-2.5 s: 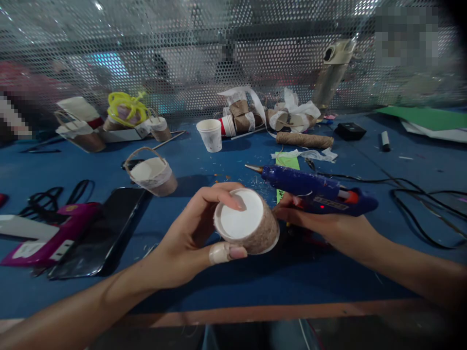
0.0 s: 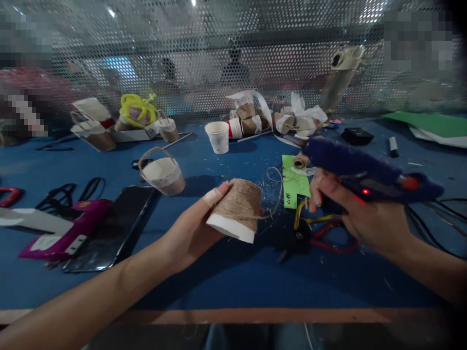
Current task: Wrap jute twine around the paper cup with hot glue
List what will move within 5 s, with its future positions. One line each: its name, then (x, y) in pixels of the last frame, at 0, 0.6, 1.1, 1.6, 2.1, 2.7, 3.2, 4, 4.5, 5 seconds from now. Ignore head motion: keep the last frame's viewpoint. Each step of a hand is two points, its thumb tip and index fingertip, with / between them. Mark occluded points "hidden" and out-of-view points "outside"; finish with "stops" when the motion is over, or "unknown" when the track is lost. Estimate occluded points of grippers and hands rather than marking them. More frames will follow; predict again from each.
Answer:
twine-wrapped paper cup: (236, 209) (230, 203) (232, 204) (229, 201) (233, 204) (235, 206) (236, 206) (234, 203) (230, 200) (230, 200)
blue hot glue gun: (365, 175) (341, 241) (345, 248) (344, 247) (347, 249) (348, 251) (345, 254) (342, 253) (340, 246) (338, 245)
left hand: (231, 183)/(252, 191) (227, 176)/(248, 184) (226, 176)/(247, 186) (223, 172)/(245, 183) (225, 176)/(241, 182) (229, 183)/(239, 180) (232, 187)/(234, 178) (235, 193)/(230, 175) (229, 187)/(227, 173) (225, 185)/(227, 168)
right hand: (314, 184)/(318, 195) (306, 238)/(327, 237) (314, 233)/(331, 242) (313, 235)/(329, 240) (311, 227)/(330, 240) (310, 229)/(329, 242) (312, 233)/(328, 240) (314, 226)/(330, 241) (315, 226)/(327, 234) (312, 223)/(326, 235)

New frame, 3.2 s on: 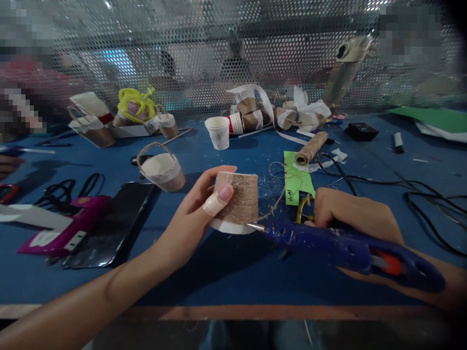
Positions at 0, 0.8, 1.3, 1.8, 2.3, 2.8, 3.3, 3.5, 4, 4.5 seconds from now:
twine-wrapped paper cup: (236, 202) (234, 200) (230, 197) (230, 197) (234, 198) (229, 196) (230, 201) (234, 202) (229, 199) (228, 198)
blue hot glue gun: (349, 252) (345, 251) (344, 243) (341, 242) (341, 248) (345, 241) (340, 249) (339, 255) (336, 243) (338, 242)
left hand: (232, 183)/(234, 174) (235, 189)/(230, 171) (229, 183)/(226, 169) (225, 181)/(227, 164) (230, 185)/(231, 168) (217, 178)/(225, 164) (225, 180)/(235, 166) (230, 183)/(235, 167) (222, 177)/(232, 166) (217, 172)/(231, 165)
right hand: (315, 230)/(331, 237) (316, 223)/(333, 239) (317, 223)/(330, 231) (314, 220)/(329, 232) (317, 221)/(329, 239) (318, 223)/(333, 230) (310, 222)/(326, 238) (311, 217)/(323, 241) (312, 231)/(324, 235) (313, 228)/(327, 232)

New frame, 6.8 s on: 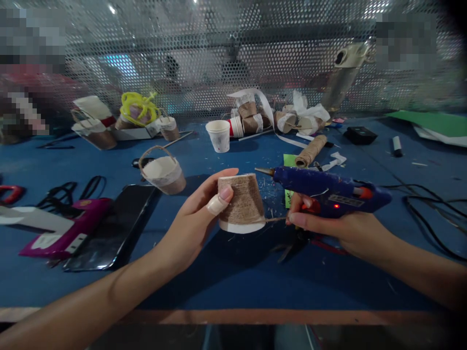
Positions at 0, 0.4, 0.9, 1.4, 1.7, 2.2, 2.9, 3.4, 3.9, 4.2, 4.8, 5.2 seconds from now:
twine-wrapped paper cup: (241, 203) (248, 208) (256, 213) (247, 197) (238, 200) (231, 200) (226, 197) (228, 196) (227, 196) (231, 198) stops
blue hot glue gun: (328, 192) (324, 189) (325, 191) (324, 193) (326, 198) (334, 193) (342, 239) (338, 250) (336, 248) (338, 258) (336, 249) (336, 255)
left hand: (233, 185)/(237, 174) (234, 191)/(242, 176) (241, 197)/(249, 180) (230, 178)/(246, 175) (231, 183)/(245, 182) (225, 179)/(244, 180) (216, 183)/(234, 175) (224, 189)/(232, 166) (224, 187)/(232, 166) (227, 187)/(234, 167) (220, 183)/(235, 178) (219, 182)/(231, 181)
right hand: (285, 216)/(295, 220) (284, 213)/(293, 218) (285, 215)/(292, 216) (281, 212)/(283, 211) (279, 221)/(284, 208) (286, 208)/(294, 205) (303, 235)/(321, 238) (308, 228)/(322, 240) (314, 217)/(325, 237) (313, 219)/(326, 243) (314, 220)/(326, 238) (315, 218)/(329, 242)

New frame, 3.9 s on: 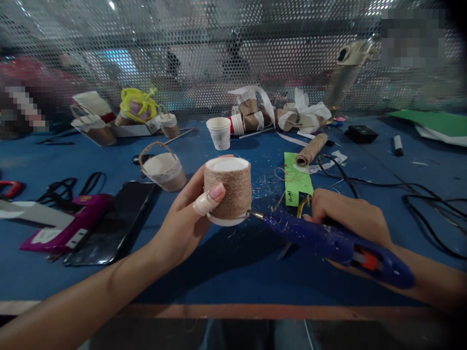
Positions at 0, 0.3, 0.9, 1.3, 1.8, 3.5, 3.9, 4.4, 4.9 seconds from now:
twine-wrapped paper cup: (228, 192) (232, 194) (228, 193) (232, 194) (232, 195) (230, 196) (229, 195) (229, 193) (240, 198)
blue hot glue gun: (336, 244) (338, 254) (335, 246) (335, 251) (339, 254) hidden (337, 246) (358, 227) (327, 211)
left hand: (225, 183)/(233, 162) (227, 182)/(235, 163) (221, 178)/(235, 174) (220, 178)/(232, 177) (219, 175)/(233, 173) (216, 172)/(236, 174) (218, 173)/(236, 173) (218, 169)/(238, 170) (232, 176)/(247, 176)

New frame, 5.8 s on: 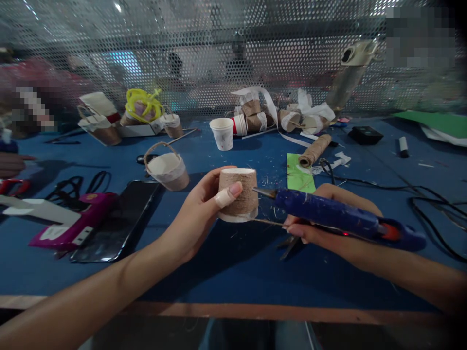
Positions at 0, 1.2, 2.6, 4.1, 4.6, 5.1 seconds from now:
twine-wrapped paper cup: (239, 195) (246, 201) (262, 211) (235, 198) (244, 205) (253, 214)
blue hot glue gun: (341, 217) (347, 203) (338, 196) (335, 174) (362, 163) (402, 148)
jute twine spool: (315, 151) (315, 151) (315, 151) (315, 151) (315, 151) (286, 140)
left hand: (242, 184)/(240, 174) (240, 188)/(244, 177) (248, 216)/(257, 180) (225, 174)/(255, 173) (240, 186)/(256, 185) (245, 194)/(262, 190)
right hand: (290, 233)/(301, 223) (293, 214)/(305, 208) (288, 219)/(302, 208) (300, 183)/(308, 183) unknown

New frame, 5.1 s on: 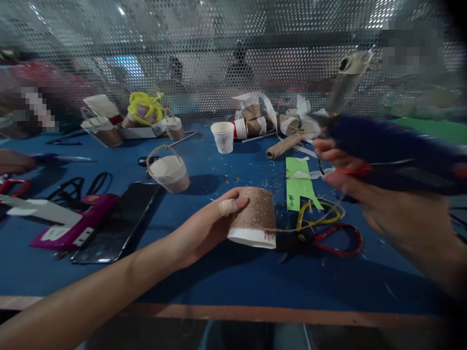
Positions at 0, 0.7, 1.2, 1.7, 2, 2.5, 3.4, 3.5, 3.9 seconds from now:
twine-wrapped paper cup: (252, 217) (236, 201) stops
blue hot glue gun: (394, 156) (359, 196) (341, 229) (339, 240) (338, 241) (338, 234) (335, 233) (335, 234) (337, 241)
left hand: (245, 197)/(262, 193) (234, 180)/(246, 183) (233, 180)/(239, 181) (238, 188)/(237, 178) (240, 187)/(235, 177) (229, 178)/(237, 173) (228, 178)/(239, 173) stops
right hand: (317, 177)/(326, 178) (309, 204)/(322, 205) (307, 225)/(329, 233) (313, 232)/(331, 237) (316, 233)/(330, 237) (310, 226)/(330, 234) (312, 229)/(332, 236) (313, 229)/(333, 236) (311, 232)/(333, 241)

